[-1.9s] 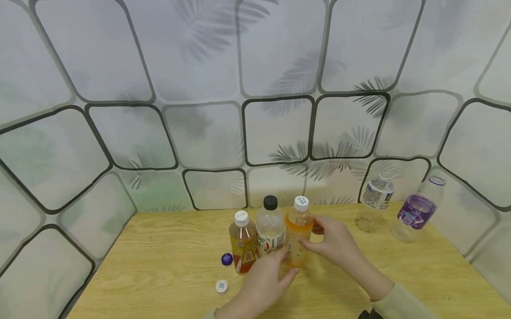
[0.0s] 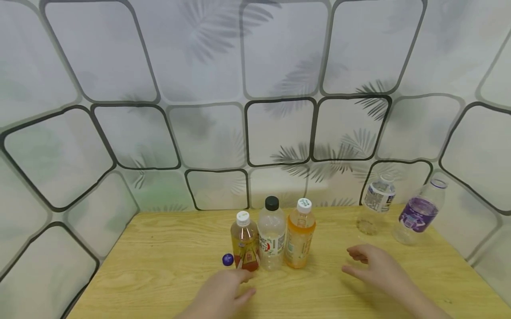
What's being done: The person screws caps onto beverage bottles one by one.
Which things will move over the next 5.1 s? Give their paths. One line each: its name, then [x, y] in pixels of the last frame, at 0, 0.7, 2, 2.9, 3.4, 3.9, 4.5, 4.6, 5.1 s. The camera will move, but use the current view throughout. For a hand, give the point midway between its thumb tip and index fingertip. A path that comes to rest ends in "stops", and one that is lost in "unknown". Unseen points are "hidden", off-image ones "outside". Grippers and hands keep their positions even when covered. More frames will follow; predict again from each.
left hand: [256, 285] [233, 275] [222, 256] [226, 259] stops
right hand: [343, 258] [380, 261] [430, 229] [426, 208] stops

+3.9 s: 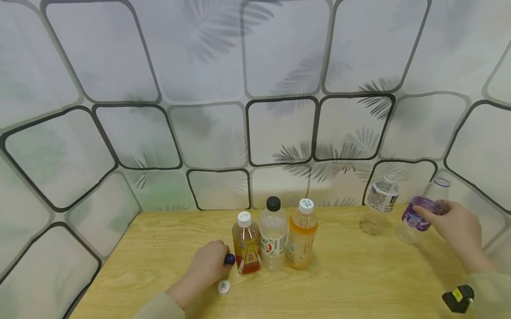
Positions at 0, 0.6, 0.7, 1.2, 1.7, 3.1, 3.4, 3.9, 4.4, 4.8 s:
clear bottle with purple label: [421, 213] [421, 213] [421, 213] [421, 213] [421, 208] [368, 219] [357, 225] [337, 239] [318, 250] [305, 258]
right hand: [427, 207] [428, 207] [428, 207] [427, 207] [426, 202] [368, 211] [355, 218] [335, 233] [315, 244] [300, 252]

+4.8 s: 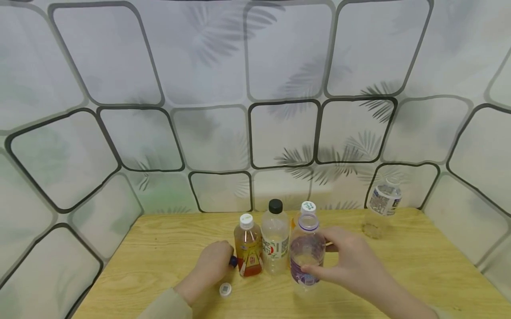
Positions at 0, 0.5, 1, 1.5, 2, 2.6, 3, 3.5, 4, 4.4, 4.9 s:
clear bottle with purple label: [307, 261] [293, 268] [286, 275] [283, 278] stops
purple bottle cap: [233, 261] [233, 262] [233, 262] [233, 262] [233, 262] [233, 262] [233, 261] [233, 261] [233, 261] [228, 261] [215, 255]
left hand: [230, 263] [230, 263] [229, 263] [229, 263] [230, 263] [230, 264] [230, 264] [229, 264] [229, 265] [225, 265] [215, 259]
right hand: [302, 254] [289, 263] [282, 267] [278, 272] [279, 271] [277, 272] [274, 263] [271, 266] stops

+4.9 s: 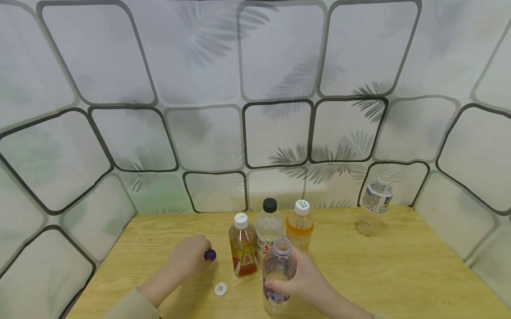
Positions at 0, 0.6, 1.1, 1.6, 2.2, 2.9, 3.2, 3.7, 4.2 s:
purple bottle cap: [210, 255] [204, 237] [207, 231] [225, 225] [259, 227] [278, 236] [281, 241] stops
left hand: [210, 259] [205, 245] [208, 238] [226, 230] [260, 229] [280, 239] [281, 243] [281, 247] [283, 247]

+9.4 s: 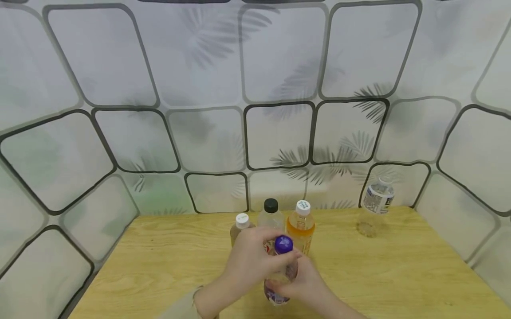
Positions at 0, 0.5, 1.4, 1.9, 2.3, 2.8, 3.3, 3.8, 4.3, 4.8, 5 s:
clear bottle with purple label: [280, 279] [280, 278] [281, 279] [281, 280] [280, 280] [280, 280] [281, 278] [285, 281] [303, 284] [323, 279] [328, 276]
purple bottle cap: [283, 245] [284, 244] [284, 246] [284, 247] [283, 247] [282, 247] [285, 246] [288, 247] [304, 250] [329, 242] [335, 239]
left hand: [295, 250] [296, 252] [299, 252] [289, 256] [282, 260] [278, 264] [275, 266] [277, 271] [294, 273] [315, 267] [320, 264]
right hand: [268, 267] [269, 263] [269, 268] [269, 270] [268, 270] [267, 269] [271, 267] [278, 266] [296, 272] [317, 267] [322, 266]

